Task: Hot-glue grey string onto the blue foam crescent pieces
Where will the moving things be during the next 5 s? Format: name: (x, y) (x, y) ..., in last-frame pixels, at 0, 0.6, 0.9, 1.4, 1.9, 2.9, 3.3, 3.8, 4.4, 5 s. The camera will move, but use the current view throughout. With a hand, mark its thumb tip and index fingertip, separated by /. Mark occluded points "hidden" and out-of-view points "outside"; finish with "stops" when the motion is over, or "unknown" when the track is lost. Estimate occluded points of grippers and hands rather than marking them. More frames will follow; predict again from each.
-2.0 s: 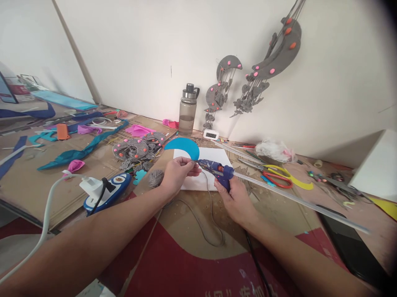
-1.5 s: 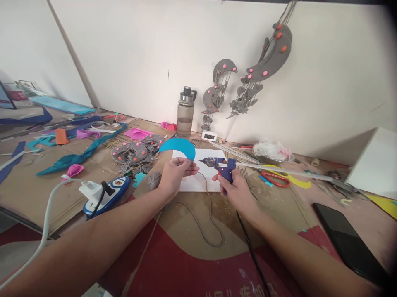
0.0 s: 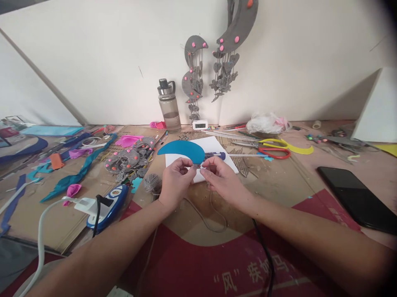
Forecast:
blue foam crescent: (184, 148) (184, 146) (185, 146) (187, 146) (191, 147) (215, 152) (208, 146) (195, 141) (193, 142) (193, 146)
blue hot glue gun: (215, 156) (215, 156) (215, 156) (215, 156) (215, 156) (215, 156) (215, 156) (215, 156) (213, 158) (220, 145)
left hand: (198, 166)/(193, 167) (199, 165)/(194, 168) (198, 165)/(193, 168) (199, 166)/(196, 170) (202, 167)/(200, 172) (202, 168)/(199, 169) (194, 163)/(191, 168) (186, 158)/(184, 161) stops
right hand: (202, 169)/(203, 168) (205, 165)/(206, 170) (206, 165)/(207, 170) (206, 166)/(206, 170) (206, 166)/(207, 168) (207, 166)/(204, 169) (206, 167)/(205, 172) (210, 164)/(206, 170) (218, 167)/(223, 164) (216, 160)/(219, 147)

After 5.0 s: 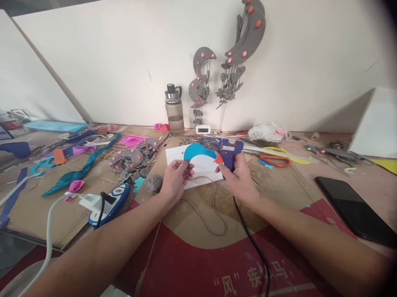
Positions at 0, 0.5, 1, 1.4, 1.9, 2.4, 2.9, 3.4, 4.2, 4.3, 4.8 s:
blue foam crescent: (197, 149) (199, 149) (198, 149) (197, 150) (197, 149) (196, 149) (192, 146) (195, 142) (205, 148) stops
blue hot glue gun: (226, 149) (210, 161) (209, 162) (209, 162) (209, 162) (210, 163) (211, 161) (215, 158) (220, 163) stops
right hand: (220, 164)/(223, 151) (211, 174)/(211, 160) (211, 174)/(211, 164) (211, 174)/(212, 165) (211, 174)/(212, 167) (211, 174)/(213, 166) (213, 173)/(213, 162) (218, 167)/(221, 168) (198, 177)/(198, 167) (196, 175)/(197, 163) (193, 164)/(193, 166)

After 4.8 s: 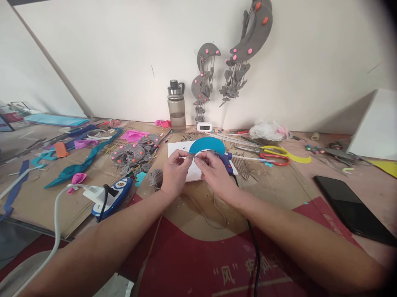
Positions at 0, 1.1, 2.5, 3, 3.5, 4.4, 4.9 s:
blue foam crescent: (208, 144) (212, 144) (211, 144) (183, 145) (183, 140) (176, 136) (178, 139)
blue hot glue gun: (223, 159) (223, 159) (223, 159) (223, 159) (223, 159) (216, 156) (220, 144)
right hand: (196, 159)/(196, 162) (202, 155)/(201, 158) (201, 156)/(203, 160) (201, 158)/(197, 159) (201, 160)/(200, 165) (218, 165)/(225, 158) (220, 156)/(220, 156)

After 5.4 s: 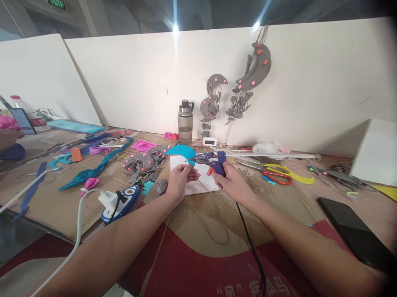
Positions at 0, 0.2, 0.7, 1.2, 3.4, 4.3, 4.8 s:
blue hot glue gun: (213, 160) (210, 161) (209, 163) (211, 163) (228, 178) stops
right hand: (213, 173)/(212, 170) (213, 174)/(211, 168) (212, 174)/(210, 166) (214, 174)/(211, 168) (192, 168)/(197, 159) (203, 162)/(201, 164) (202, 163)/(201, 166)

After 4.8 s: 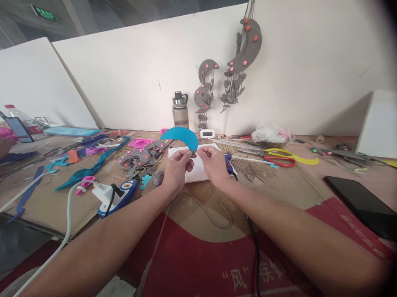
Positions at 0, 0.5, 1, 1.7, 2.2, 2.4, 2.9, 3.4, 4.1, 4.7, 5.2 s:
blue foam crescent: (183, 134) (184, 136) (197, 139) (199, 135) (197, 133) (199, 136) (206, 139) (206, 139) (201, 140) (181, 139) (186, 137)
left hand: (192, 152)/(192, 155) (195, 153)/(192, 155) (199, 156)/(194, 158) (193, 154)/(187, 156) (192, 151)/(186, 154) (193, 151)/(187, 153) (195, 153)/(190, 156) (193, 153)/(191, 156) (201, 156)/(191, 155) (196, 153)/(189, 156) (195, 152)/(191, 154)

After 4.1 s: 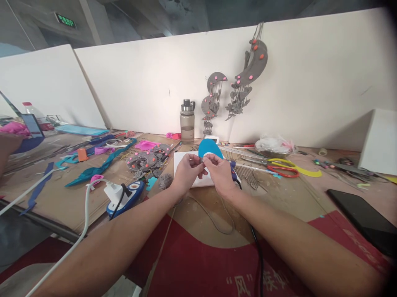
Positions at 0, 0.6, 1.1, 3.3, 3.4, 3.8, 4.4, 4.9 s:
blue foam crescent: (209, 147) (190, 144) (195, 143) (185, 138) (186, 138) (188, 143) stops
blue hot glue gun: (233, 167) (233, 167) (233, 167) (221, 163) (221, 163) (227, 150) (214, 158) (213, 160)
grey string: (226, 210) (227, 210) (226, 209) (213, 198) (213, 198) (215, 200) (218, 202) (219, 202)
left hand: (209, 162)/(198, 160) (203, 159)/(196, 161) (202, 158)/(198, 160) (194, 152)/(192, 156) (195, 153)/(192, 156) (195, 157)/(193, 160) stops
right hand: (204, 158)/(204, 162) (206, 160)/(207, 159) (206, 160)/(206, 163) (223, 169)/(231, 165) (225, 172)/(231, 168) (229, 163)/(231, 156) (214, 170)/(213, 158) (213, 172)/(212, 161)

